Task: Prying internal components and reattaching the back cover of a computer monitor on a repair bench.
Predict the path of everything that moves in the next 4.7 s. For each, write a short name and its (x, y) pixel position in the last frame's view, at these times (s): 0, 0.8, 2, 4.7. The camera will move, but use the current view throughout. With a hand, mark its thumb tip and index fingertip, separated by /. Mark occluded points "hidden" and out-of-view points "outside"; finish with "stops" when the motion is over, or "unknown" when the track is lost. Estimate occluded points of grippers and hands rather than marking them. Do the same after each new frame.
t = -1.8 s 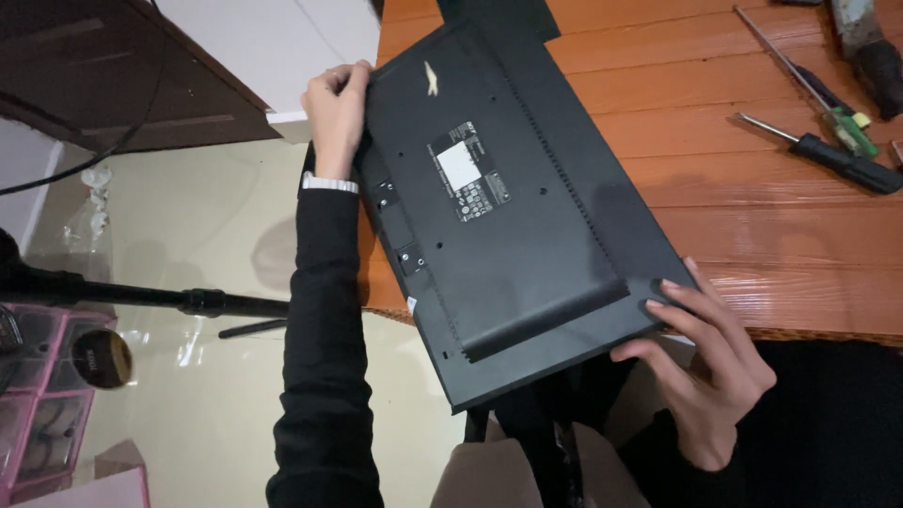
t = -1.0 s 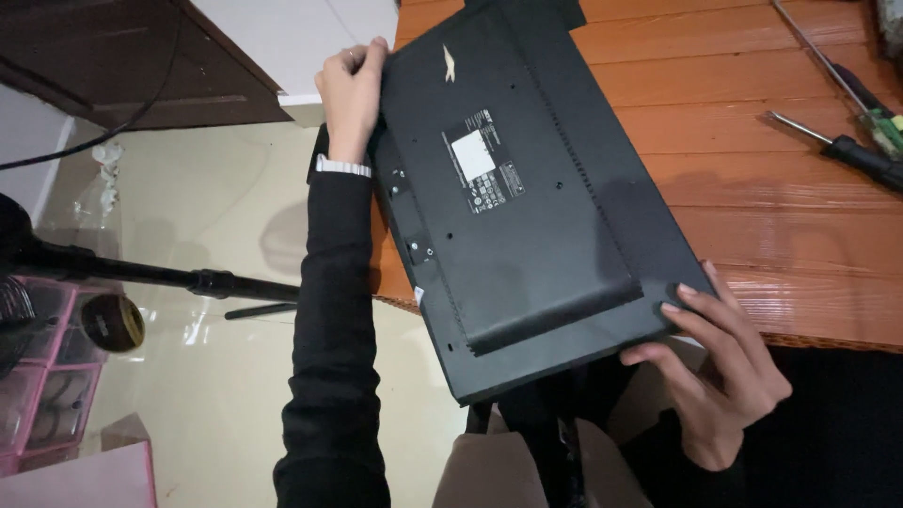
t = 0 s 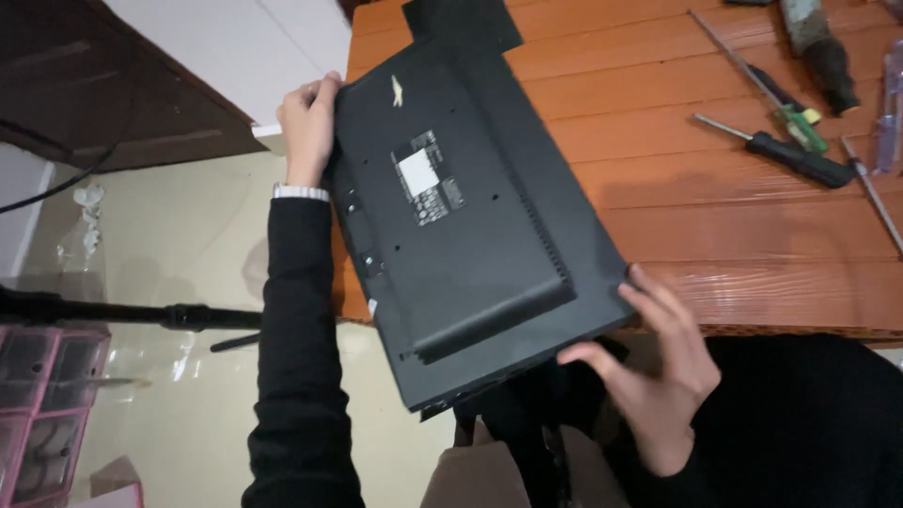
black plastic monitor back cover: (463, 209) (422, 231) (422, 235) (533, 265)
monitor body with metal panel and circuit board: (463, 223) (432, 236) (433, 236) (531, 277)
left hand: (334, 75)/(338, 110) (359, 70)/(372, 72) (356, 69)/(369, 82) (396, 353)/(345, 270)
right hand: (558, 345)/(625, 288) (487, 425)/(519, 385) (495, 424)/(520, 405) unknown

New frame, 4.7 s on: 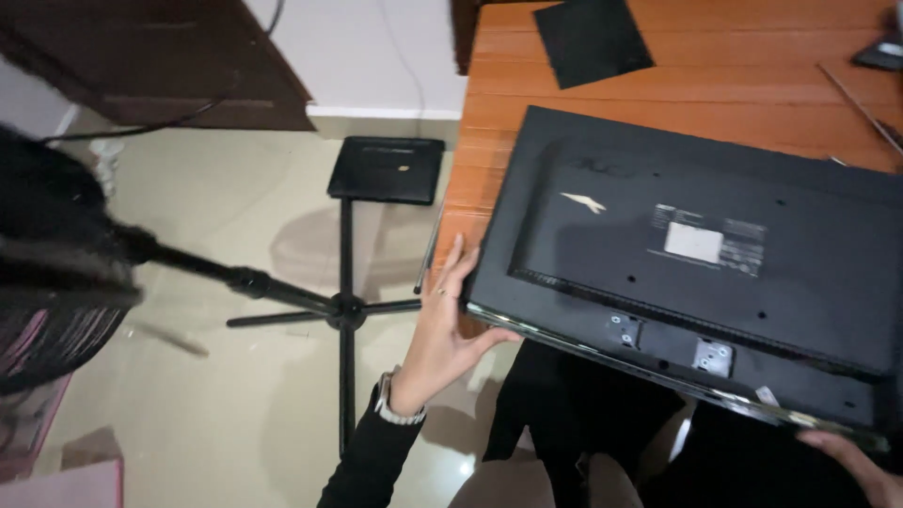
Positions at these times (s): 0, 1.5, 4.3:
black plastic monitor back cover: (698, 268) (726, 252) (663, 207)
monitor body with metal panel and circuit board: (694, 279) (716, 261) (727, 286)
left hand: (522, 339)/(479, 249) (524, 322)/(504, 295) (530, 262)/(567, 238)

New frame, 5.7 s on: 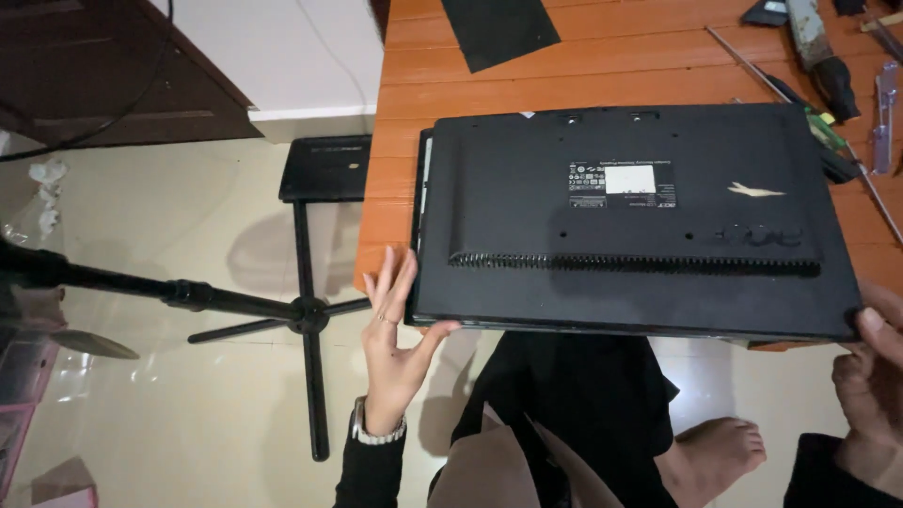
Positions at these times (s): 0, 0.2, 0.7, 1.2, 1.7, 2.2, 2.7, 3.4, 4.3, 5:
black plastic monitor back cover: (631, 219) (628, 221) (614, 218) (606, 219) (603, 221) (599, 219) (605, 221) (607, 223) (605, 219) (602, 218)
left hand: (458, 319)/(409, 258) (455, 325)/(412, 264) (438, 319)/(407, 260) (422, 312)/(404, 267) (436, 333)/(407, 272) (450, 337)/(418, 277) (449, 339)/(427, 296) (433, 325)/(430, 301) (435, 317)/(447, 305) (467, 318)/(494, 316)
right hand: (855, 312)/(835, 274) (846, 317)/(845, 286) (836, 311)/(832, 280) (826, 308)/(825, 274) (816, 318)/(829, 290) (775, 328)/(820, 287) (780, 319)/(822, 282) (794, 323)/(846, 300) (802, 323)/(837, 314) (791, 319)/(817, 312)

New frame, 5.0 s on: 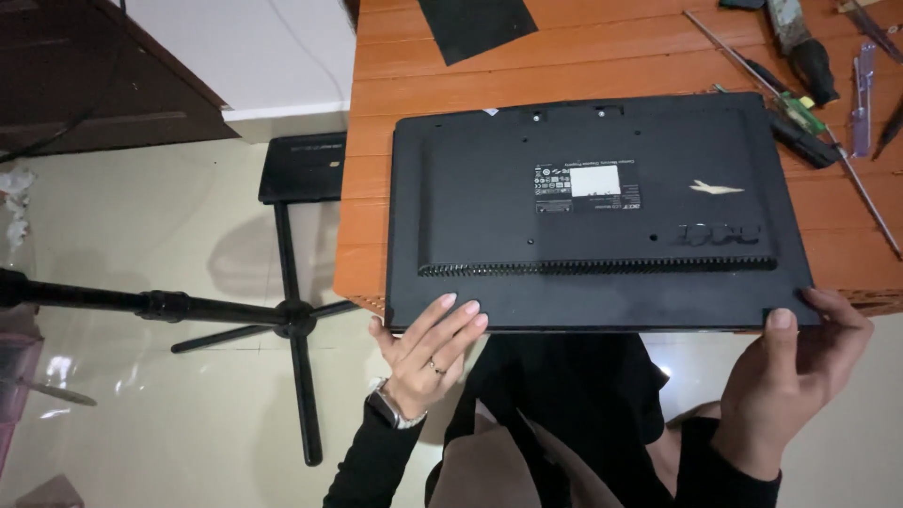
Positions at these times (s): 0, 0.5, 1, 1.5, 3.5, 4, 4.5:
black plastic monitor back cover: (593, 214) (596, 214) (600, 219) (605, 221) (617, 214) (588, 251) (634, 226)
left hand: (459, 321)/(486, 319) (505, 328)/(505, 316) (564, 326)/(570, 320) (567, 326)/(571, 316) (450, 364)/(451, 332) (554, 444)/(563, 456) (632, 448)/(646, 436)
right hand: (785, 311)/(810, 304) (740, 331)/(766, 308) (643, 317)/(630, 316) (644, 312)/(631, 311) unknown

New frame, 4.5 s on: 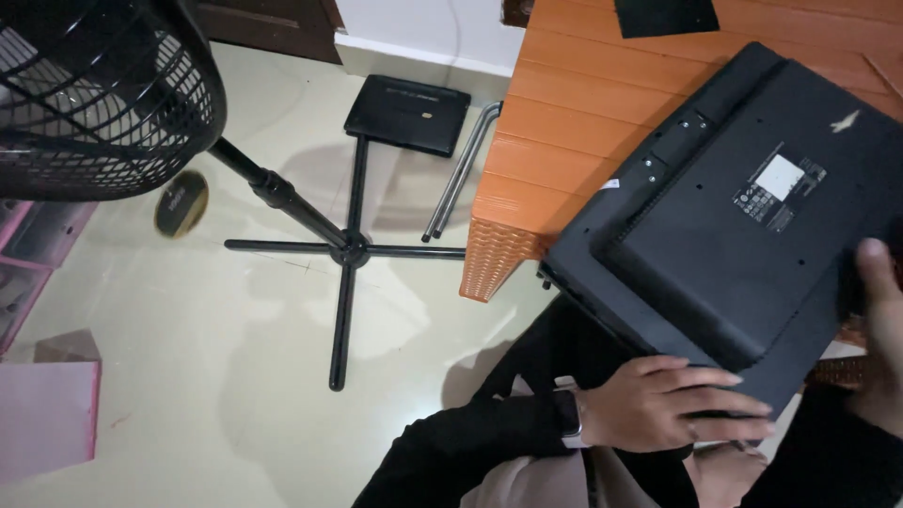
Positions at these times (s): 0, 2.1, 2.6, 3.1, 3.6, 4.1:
black plastic monitor back cover: (769, 233) hidden hidden (841, 230) (789, 239) (797, 230)
monitor body with metal panel and circuit board: (762, 240) (723, 244) stops
left hand: (735, 427)/(767, 415) (806, 122)/outside (673, 99)/(708, 43) (706, 134)/(702, 115) (680, 130)/(670, 116) (680, 131)/(674, 114)

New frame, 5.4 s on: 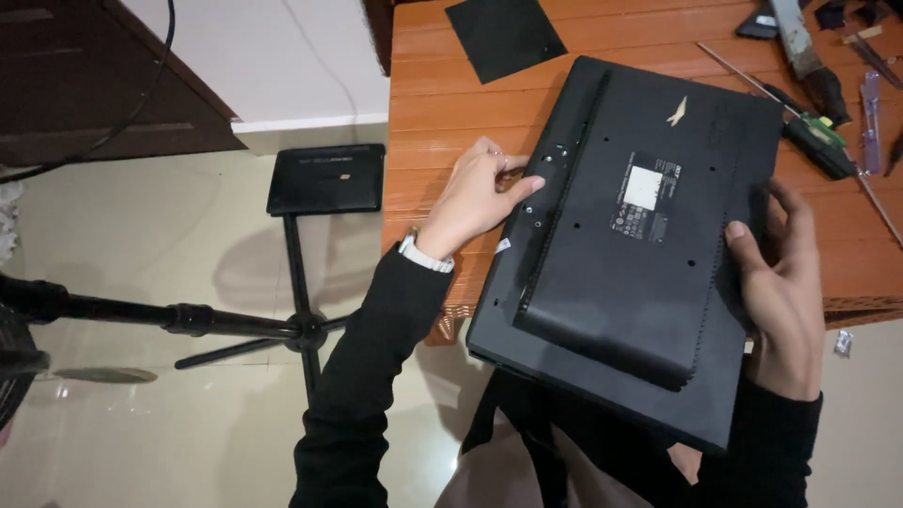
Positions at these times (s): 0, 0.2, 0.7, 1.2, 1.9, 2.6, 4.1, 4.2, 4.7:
black plastic monitor back cover: (642, 237) (641, 240) (646, 236) (647, 243) (656, 241) (654, 239) (654, 214) (651, 215) (648, 224)
left hand: (540, 181)/(532, 160) (540, 183)/(526, 190) (540, 178)/(514, 195) (544, 213)/(546, 171) (531, 377)/(507, 283) (528, 372)/(523, 312) (497, 341)/(516, 330) (499, 347)/(513, 329) (574, 422)/(568, 392)
right hand: (737, 223)/(769, 179) (737, 230)/(768, 184) (743, 220)/(776, 177) (748, 241)/(811, 195) (676, 453)/(762, 376) (650, 446)/(721, 393) (576, 420)/(567, 412) (568, 417)/(562, 408) (586, 377)/(586, 353)

